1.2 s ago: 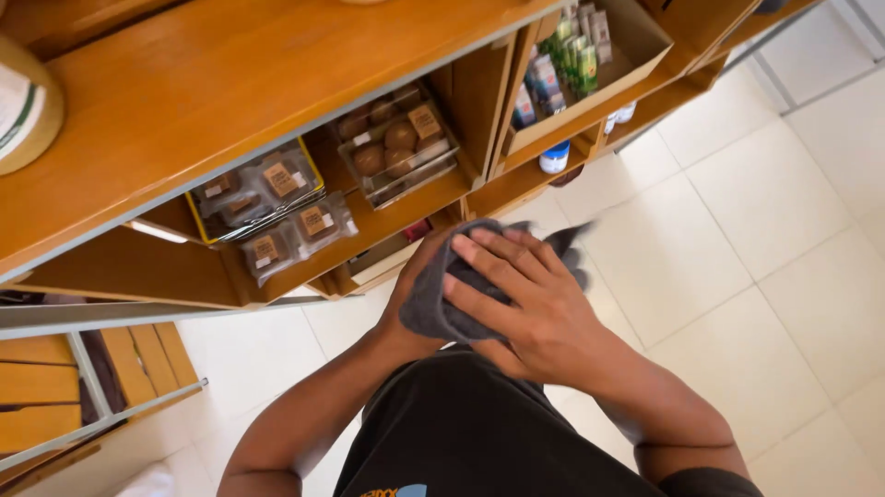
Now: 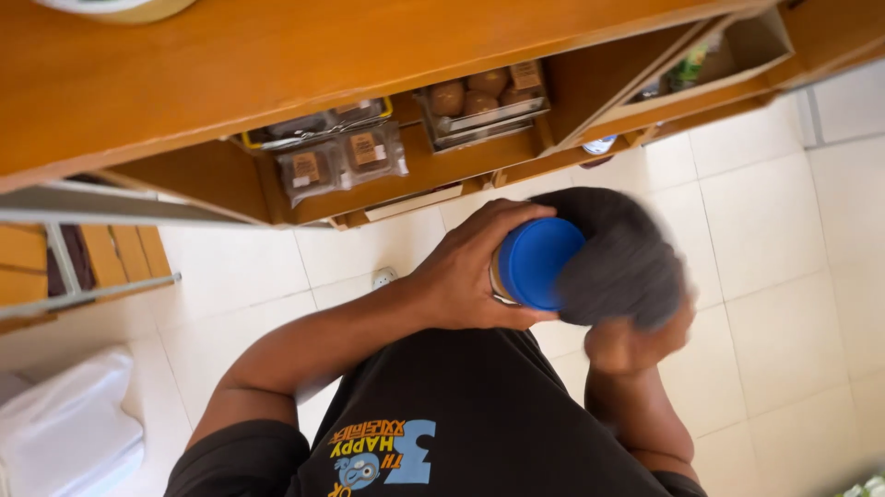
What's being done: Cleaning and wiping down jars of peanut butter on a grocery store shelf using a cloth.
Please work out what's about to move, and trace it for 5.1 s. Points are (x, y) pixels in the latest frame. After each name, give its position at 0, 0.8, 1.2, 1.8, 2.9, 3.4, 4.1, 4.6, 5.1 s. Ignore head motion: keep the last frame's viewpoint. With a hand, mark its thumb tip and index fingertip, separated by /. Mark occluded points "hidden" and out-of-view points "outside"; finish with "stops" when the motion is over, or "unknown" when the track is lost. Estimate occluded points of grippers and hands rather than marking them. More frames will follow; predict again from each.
peanut butter jar with blue lid: (536, 265) (506, 237) (531, 273) (512, 266) hidden (515, 258) (507, 218) (572, 205) outside
dark gray cloth: (618, 260) (556, 283) (541, 200) (529, 197) (537, 196) (520, 182) (585, 241) (513, 320) (632, 187)
left hand: (538, 321)/(547, 214) (525, 289)/(494, 184) (532, 347)/(525, 209) (540, 330)/(499, 201) (490, 278)/(488, 176) (533, 297)/(489, 206) (543, 300)/(449, 187) (556, 312)/(562, 116) unknown
right hand: (612, 272)/(627, 234) (520, 239)/(538, 185) (584, 242)/(535, 227) (545, 237)/(525, 219) (484, 264)/(476, 222) (532, 235)/(502, 219) (558, 266)/(560, 192) (602, 214)/(578, 150) (627, 207)/(694, 145)

